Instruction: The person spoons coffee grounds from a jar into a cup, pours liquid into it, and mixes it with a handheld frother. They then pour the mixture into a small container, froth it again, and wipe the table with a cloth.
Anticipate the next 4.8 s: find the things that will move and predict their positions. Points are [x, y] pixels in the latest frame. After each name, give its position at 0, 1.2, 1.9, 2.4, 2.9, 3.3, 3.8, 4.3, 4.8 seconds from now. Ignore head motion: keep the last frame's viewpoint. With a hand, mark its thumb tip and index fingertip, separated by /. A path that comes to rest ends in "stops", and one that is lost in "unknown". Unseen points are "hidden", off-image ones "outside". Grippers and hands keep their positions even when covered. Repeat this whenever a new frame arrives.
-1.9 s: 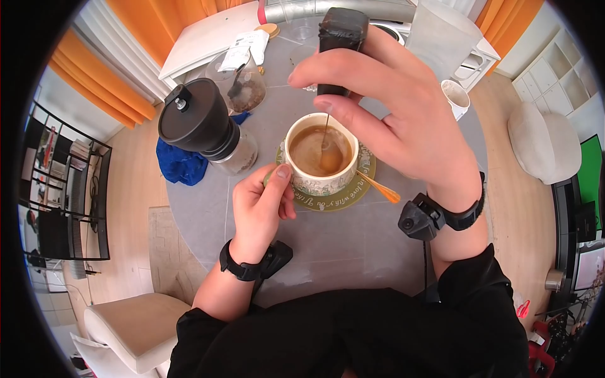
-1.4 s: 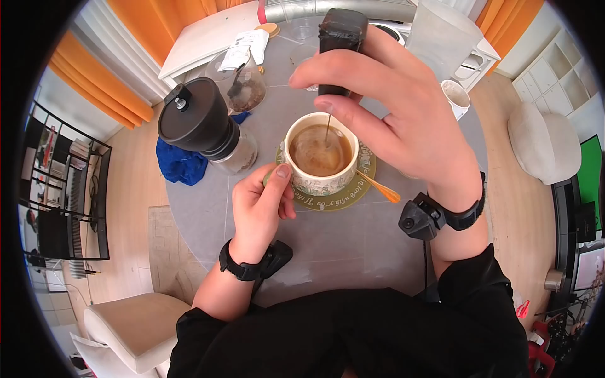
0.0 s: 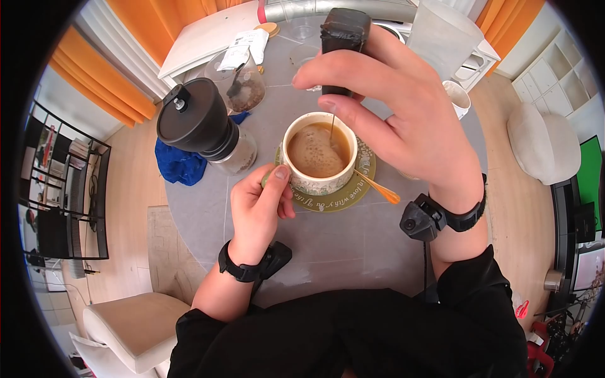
black handheld milk frother: [341, 55] [328, 73] [345, 64] [348, 56] [350, 51] [340, 54] [339, 55] [369, 54] [470, 137]
right hand: [332, 97]/[307, 82] [323, 121]/[296, 104] [328, 117]/[302, 98] [330, 110]/[305, 87] [333, 99]/[308, 77] [329, 102]/[306, 83] [324, 107]/[306, 81] [347, 113]/[328, 84] [459, 149]/[500, 110]

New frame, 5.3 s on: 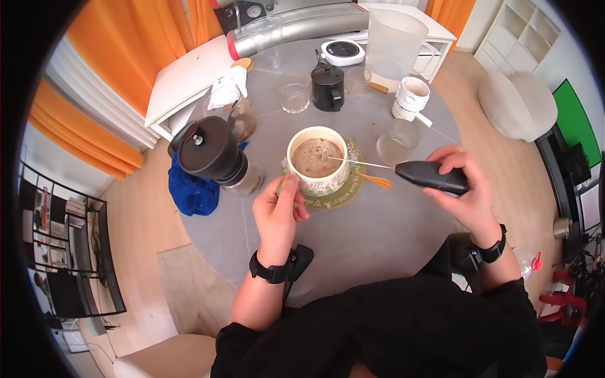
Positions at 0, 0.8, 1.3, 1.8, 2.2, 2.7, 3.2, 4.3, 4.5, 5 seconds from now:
black handheld milk frother: [431, 177] [432, 153] [437, 155] [441, 158] stops
floral mug with green handle: [318, 162] [319, 161] [319, 160] [319, 161] [319, 161] [320, 151] [364, 117] [389, 94] [396, 94] [407, 96]
clear drinking glass: [398, 142] [398, 142] [404, 139] [413, 147] stops
white coffee filter cup: [413, 94] [413, 94] [413, 94] [413, 94] [417, 91] [410, 131] [411, 131] stops
left hand: [287, 177]/[301, 187] [285, 176]/[299, 188] [284, 177]/[300, 187] [283, 177]/[298, 188] [284, 176]/[299, 190] [284, 167]/[297, 181] [326, 128]/[336, 152] [382, 118]/[371, 118] [390, 121]/[380, 118] [401, 129]/[394, 122]
right hand: [428, 187]/[448, 168] [431, 161]/[440, 147] [398, 158]/[407, 117] [419, 138]/[429, 100] [408, 102]/[425, 75] [405, 152]/[413, 109] stops

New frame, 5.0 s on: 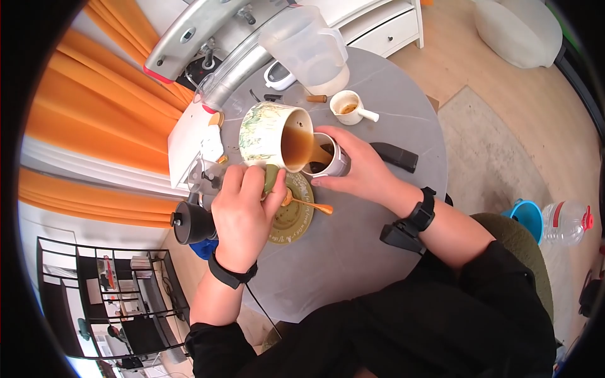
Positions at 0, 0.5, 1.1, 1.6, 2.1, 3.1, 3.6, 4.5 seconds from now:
floral mug with green handle: [276, 137] [294, 138] [296, 136] [249, 187] [257, 212] [270, 205] stops
white coffee filter cup: [325, 156] [329, 158] [327, 159] [316, 157] [311, 160] [306, 161] [303, 163] [291, 168]
left hand: [281, 176]/[263, 179] [292, 183]/[273, 186] [285, 181]/[267, 183] [221, 205]/[232, 224] [239, 230]/[250, 244] [259, 227]/[270, 238] [231, 222]/[238, 226] [285, 216]/[256, 192]
right hand: [317, 184]/[315, 130] [317, 183]/[318, 132] [316, 183]/[317, 132] [312, 185]/[314, 131] [315, 183]/[313, 129] [317, 180]/[313, 129] [318, 180]/[315, 126] [393, 171]/[392, 140]

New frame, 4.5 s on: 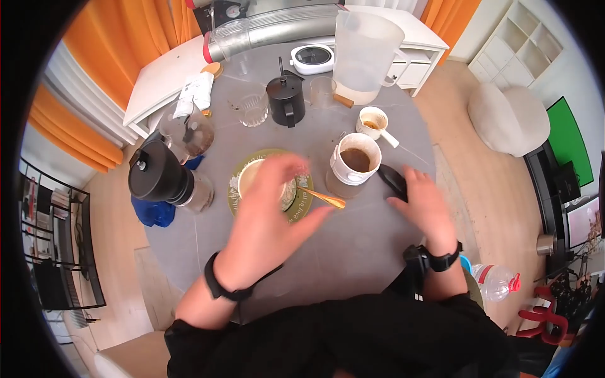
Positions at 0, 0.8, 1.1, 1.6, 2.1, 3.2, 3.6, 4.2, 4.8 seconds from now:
black handheld milk frother: [395, 181] [478, 145] [402, 96] [393, 97] [393, 103] [393, 107] [394, 109] [400, 104] [427, 107]
left hand: [317, 207]/[298, 167] [363, 184]/[346, 134] [363, 183]/[352, 135] stops
right hand: [397, 196]/[405, 170] [480, 156]/[495, 109] [393, 107]/[398, 53] [376, 123]/[374, 90] [379, 133]/[370, 108] [379, 137]/[373, 116] [374, 141]/[373, 120] [377, 136]/[381, 118] [406, 121]/[418, 100]

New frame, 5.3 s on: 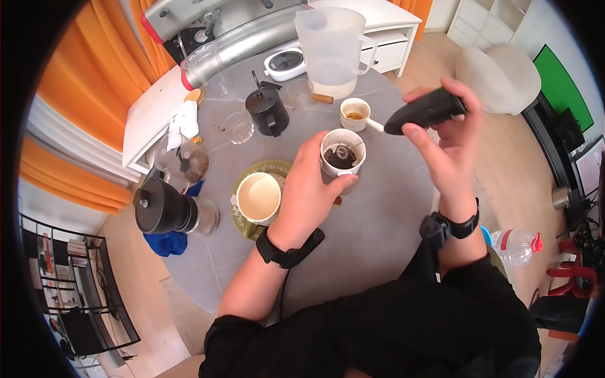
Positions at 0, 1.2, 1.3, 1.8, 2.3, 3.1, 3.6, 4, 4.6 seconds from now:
black handheld milk frother: [425, 111] [384, 175] stops
clear drinking glass: hidden [336, 181] [336, 181] [336, 181] [336, 181] [336, 181] [336, 181] [336, 181] [337, 165]
white coffee filter cup: [342, 154] [346, 157] [346, 159] [349, 144] [339, 156] [347, 140] [355, 100] [345, 102] [345, 102]
left hand: [355, 179]/[332, 135] [342, 178]/[333, 138] [340, 176]/[335, 138] [309, 173]/[299, 130] [247, 179]/[254, 164] [228, 183]/[240, 164] [217, 186]/[224, 164] [215, 203]/[209, 187] [251, 226]/[250, 237]
right hand: [405, 129]/[444, 80] [381, 177]/[388, 143] [366, 181]/[370, 131] [346, 169]/[353, 111] [340, 175]/[344, 120] [349, 157]/[354, 99] [352, 109]/[359, 72] [347, 180]/[358, 129] [338, 185]/[346, 137]

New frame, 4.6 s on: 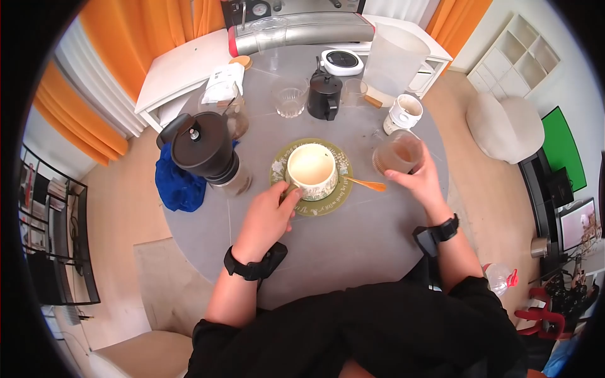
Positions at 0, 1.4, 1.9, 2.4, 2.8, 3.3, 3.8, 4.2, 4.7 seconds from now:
floral mug with green handle: [312, 171] [305, 175] [304, 177] [305, 177] [306, 175] [310, 176] [313, 177] [316, 184] [319, 184]
clear drinking glass: [397, 155] [344, 145] [341, 142] [326, 140] [355, 134] [386, 176] stops
left hand: [302, 191]/[293, 204] [295, 192]/[283, 203] [294, 192]/[281, 203] [295, 191]/[283, 202] [289, 186]/[287, 202] [283, 184]/[283, 208] [286, 185]/[286, 210] [290, 189]/[286, 214] [293, 189]/[290, 213]
right hand: [387, 174]/[398, 137] [367, 159]/[347, 118] [370, 151]/[341, 115] [352, 141]/[319, 129] [354, 158]/[363, 108] [377, 193]/[391, 159] [372, 191]/[389, 158] [381, 192]/[398, 154] [387, 197]/[407, 157]

